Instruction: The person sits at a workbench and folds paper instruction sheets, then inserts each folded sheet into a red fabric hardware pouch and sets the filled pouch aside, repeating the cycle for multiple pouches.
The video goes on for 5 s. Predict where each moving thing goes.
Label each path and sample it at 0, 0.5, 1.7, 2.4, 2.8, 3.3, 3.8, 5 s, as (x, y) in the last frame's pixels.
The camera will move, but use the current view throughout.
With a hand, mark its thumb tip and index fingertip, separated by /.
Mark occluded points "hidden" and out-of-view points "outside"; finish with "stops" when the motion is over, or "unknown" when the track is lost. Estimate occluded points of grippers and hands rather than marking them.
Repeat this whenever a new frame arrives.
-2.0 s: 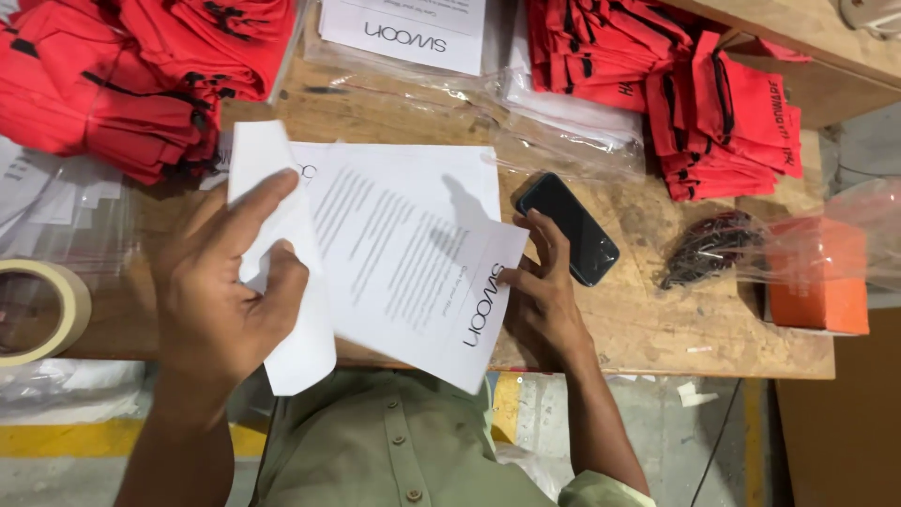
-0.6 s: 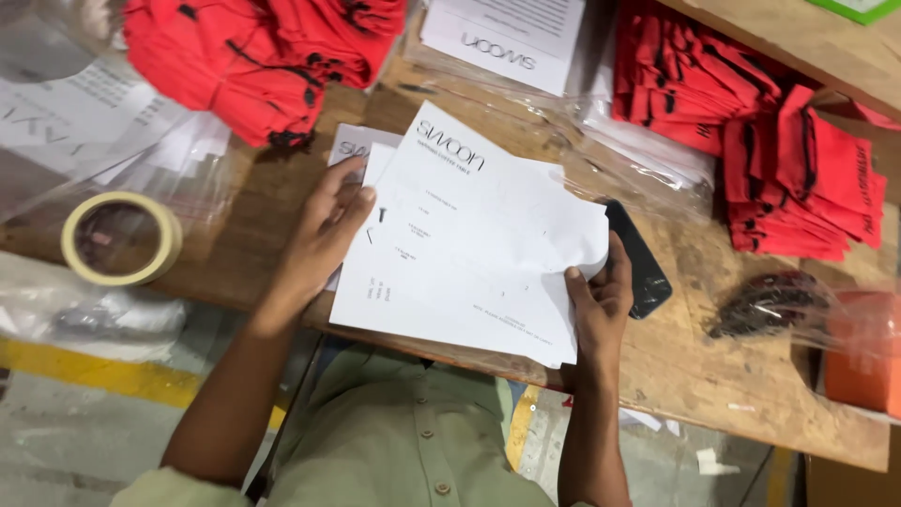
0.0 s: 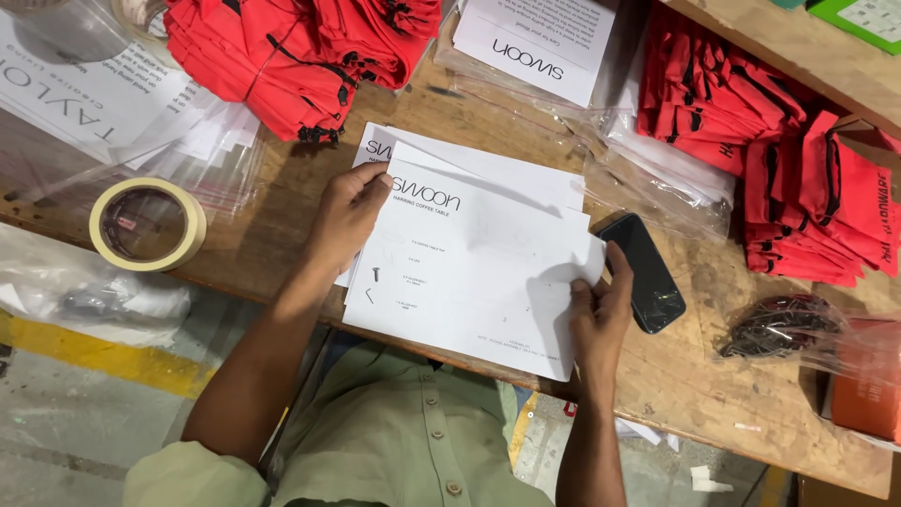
Swoon coffee table instruction sheet: (472, 261) (468, 257) (467, 251) (464, 233) (446, 226) (443, 229) (462, 222) (413, 223)
left hand: (392, 181)/(401, 177) (392, 178)/(404, 176) (392, 183)/(401, 176) (362, 176)/(369, 176) (352, 173)/(361, 168) (354, 175)/(361, 171) (360, 181)/(367, 175) (361, 190)/(368, 190)
right hand: (581, 282)/(616, 247) (574, 275)/(605, 241) (570, 270)/(603, 238) (551, 272)/(605, 237) (532, 320)/(581, 256) (535, 319)/(574, 260) (551, 293)/(592, 255) (414, 309)/(403, 267)

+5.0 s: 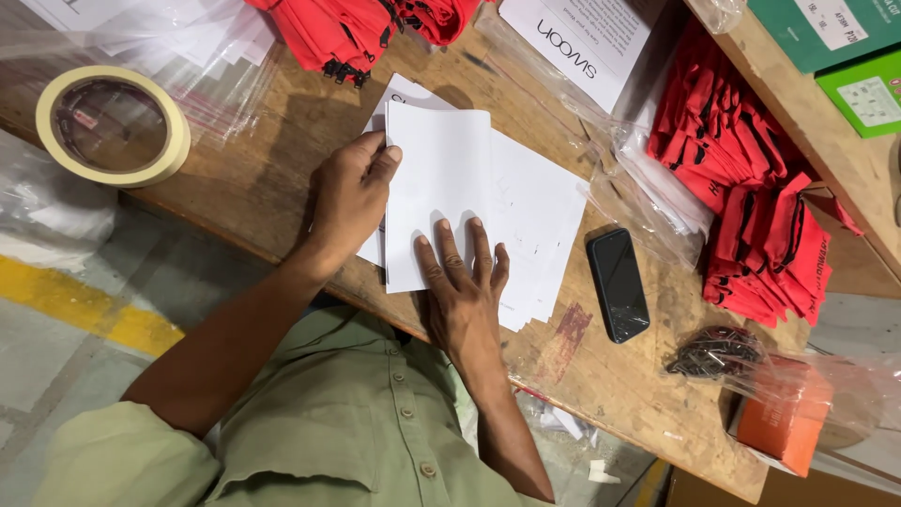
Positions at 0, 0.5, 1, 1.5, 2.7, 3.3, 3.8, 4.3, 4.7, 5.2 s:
Swoon coffee table instruction sheet: (439, 197) (438, 199) (444, 219) (450, 227) (481, 204) (486, 196) (495, 229) (466, 216) (465, 201) (458, 188)
left hand: (398, 150)/(400, 151) (397, 150)/(400, 159) (399, 154)/(392, 116) (404, 181)/(420, 147) (451, 149)/(477, 103) (454, 292)/(466, 258) (453, 319)/(451, 306) (451, 302)/(450, 286) (457, 293)/(461, 275) (458, 277)/(454, 261)
right hand: (416, 286)/(418, 241) (415, 291)/(414, 245) (447, 198)/(478, 150) (464, 191)/(490, 152) (513, 238)/(514, 244) (524, 236)/(522, 244) (521, 259)/(531, 249) (508, 271)/(496, 218) (504, 263)/(489, 206) (500, 256)/(476, 206)

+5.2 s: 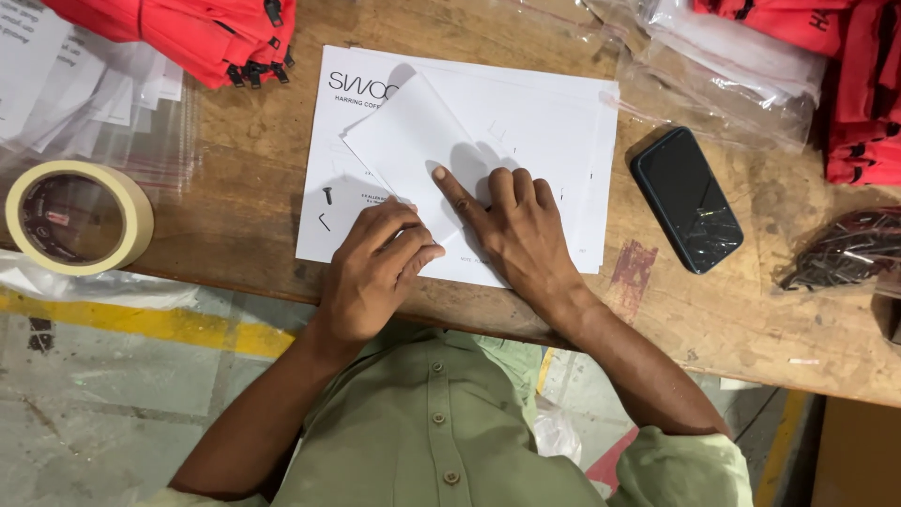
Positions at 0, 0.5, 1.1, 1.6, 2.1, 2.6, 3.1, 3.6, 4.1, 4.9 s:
Swoon coffee table instruction sheet: (411, 152) (410, 148) (423, 159) (426, 162) (418, 168) (427, 177) (424, 178) (433, 175) (447, 184) (455, 203)
left hand: (439, 254)/(428, 239) (397, 261)/(442, 231) (410, 267)/(447, 238) (417, 235)/(506, 197) (422, 228)/(499, 197) (402, 192)/(453, 135) (413, 175)/(426, 100) (423, 157)/(426, 112) (416, 126)/(404, 116) (422, 147)/(412, 134)
right hand: (493, 209)/(439, 166) (483, 212)/(436, 172) (499, 208)/(526, 140) (519, 252)/(505, 211) (511, 240)/(514, 201) (516, 263)/(517, 241) (453, 190)/(457, 181) (431, 127)/(457, 93) (477, 1)/outside outside

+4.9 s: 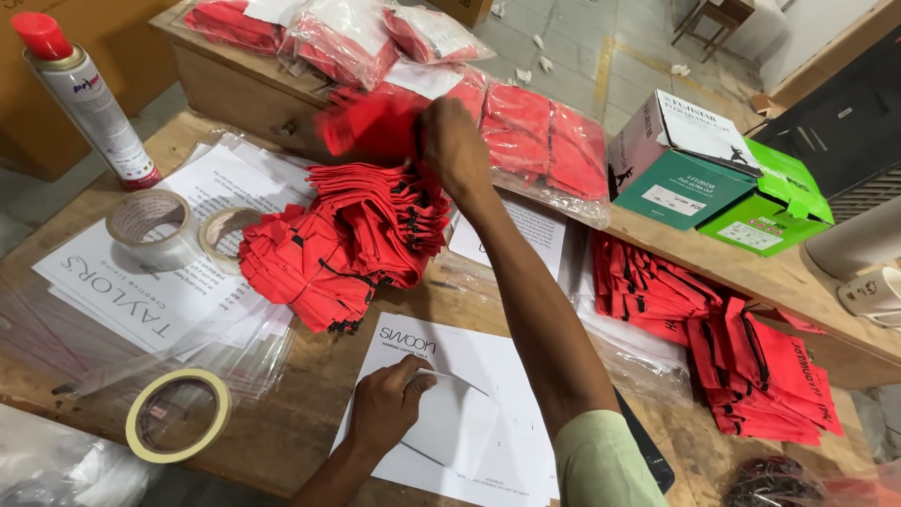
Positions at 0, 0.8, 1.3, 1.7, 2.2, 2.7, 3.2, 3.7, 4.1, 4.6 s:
Swoon coffee table instruction sheet: (450, 420) (406, 415) (542, 372) (516, 384) (506, 372) (518, 372) (577, 404) (524, 455) (523, 454) (505, 445)
red hardware pouch: (377, 127) (449, 390) (421, 409) (415, 407) (431, 407) (454, 383) (449, 375) (451, 369) (444, 371) (463, 352)
left hand: (430, 378)/(424, 370) (354, 375)/(363, 368) (486, 411)/(473, 375) (480, 401)/(478, 395) (493, 408)/(500, 403) (445, 445)/(467, 438) (479, 413)/(467, 396) (490, 414)/(483, 402) (479, 402)/(472, 400) (492, 400)/(487, 396)
right hand: (429, 117)/(435, 118) (517, 400)/(530, 363) (550, 400)/(547, 373) (528, 418)/(516, 405) (513, 411)/(501, 399) (518, 401)/(513, 396) (569, 424)/(607, 390) (535, 472)/(565, 423) (534, 473)/(559, 420) (516, 445)/(529, 406)

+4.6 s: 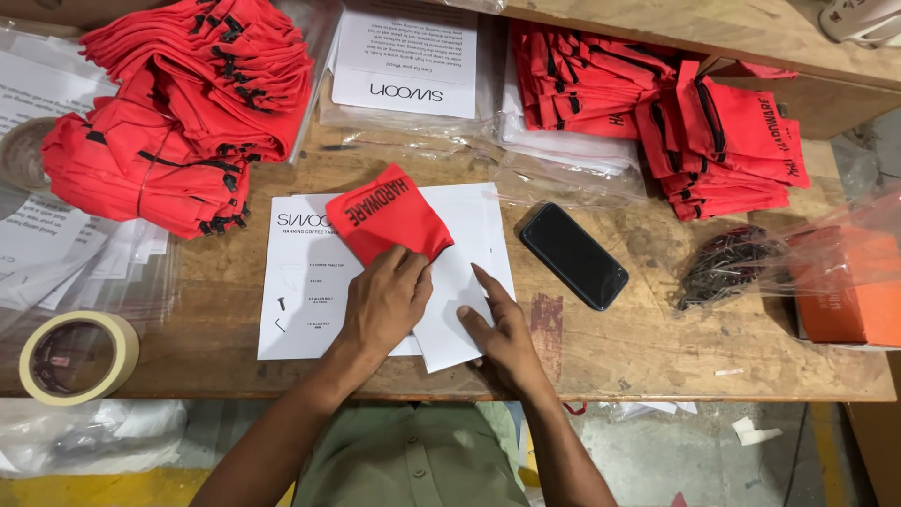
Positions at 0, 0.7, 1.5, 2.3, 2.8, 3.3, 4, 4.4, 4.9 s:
Swoon coffee table instruction sheet: (453, 310) (437, 320) (448, 301) (446, 302) (446, 318) (453, 302) (451, 279) hidden hidden
red hardware pouch: (389, 228) (393, 231) (389, 226) (376, 237) (384, 248) (389, 249) (392, 266) (386, 256) (410, 254)
left hand: (426, 271)/(419, 267) (435, 263)/(434, 256) (399, 292)/(414, 264) (414, 287)/(421, 267) (426, 302)/(440, 281) (417, 309)/(428, 283) (430, 310)/(435, 286) (415, 313)/(428, 285) (424, 326)/(424, 315)
right hand: (463, 307)/(475, 265) (454, 304)/(454, 273) (472, 300)/(474, 280) (470, 304)/(465, 293) (457, 310)/(453, 311) (456, 315)/(455, 295) (443, 300)/(448, 299) (432, 307)/(439, 296) (448, 280)/(470, 259)

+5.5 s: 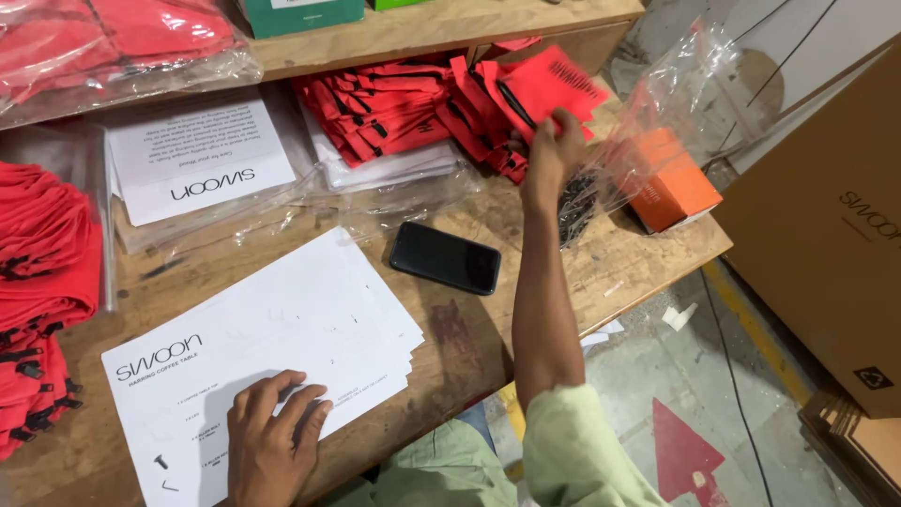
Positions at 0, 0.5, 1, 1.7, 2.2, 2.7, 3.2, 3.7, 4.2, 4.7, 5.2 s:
red hardware pouch: (546, 92) (516, 106) (482, 103) (482, 103) (482, 103) (482, 103) (482, 103) (482, 103) hidden hidden hidden
Swoon care leaflet: (197, 152) (197, 152) (197, 152) (197, 152) (197, 152) (197, 152) (200, 175) (208, 205) (252, 269) (242, 270) (244, 271)
left hand: (325, 410)/(319, 394) (320, 412)/(312, 394) (342, 440)/(312, 391) (342, 441)/(317, 397) (345, 443)/(317, 398) (346, 451)/(319, 401) (344, 451)/(321, 402) (357, 446)/(327, 394) (393, 397)/(363, 364) (377, 390)/(360, 372) (325, 392)/(332, 378)
right hand: (540, 117)/(548, 106) (464, 153)/(487, 131) (372, 329)/(371, 300) (361, 353)/(363, 320) (252, 263)/(235, 241) (250, 211)/(225, 186) (242, 194)/(230, 188) (267, 191)/(243, 166) (289, 292)/(248, 269) (277, 293)/(243, 266) (274, 297)/(242, 267)

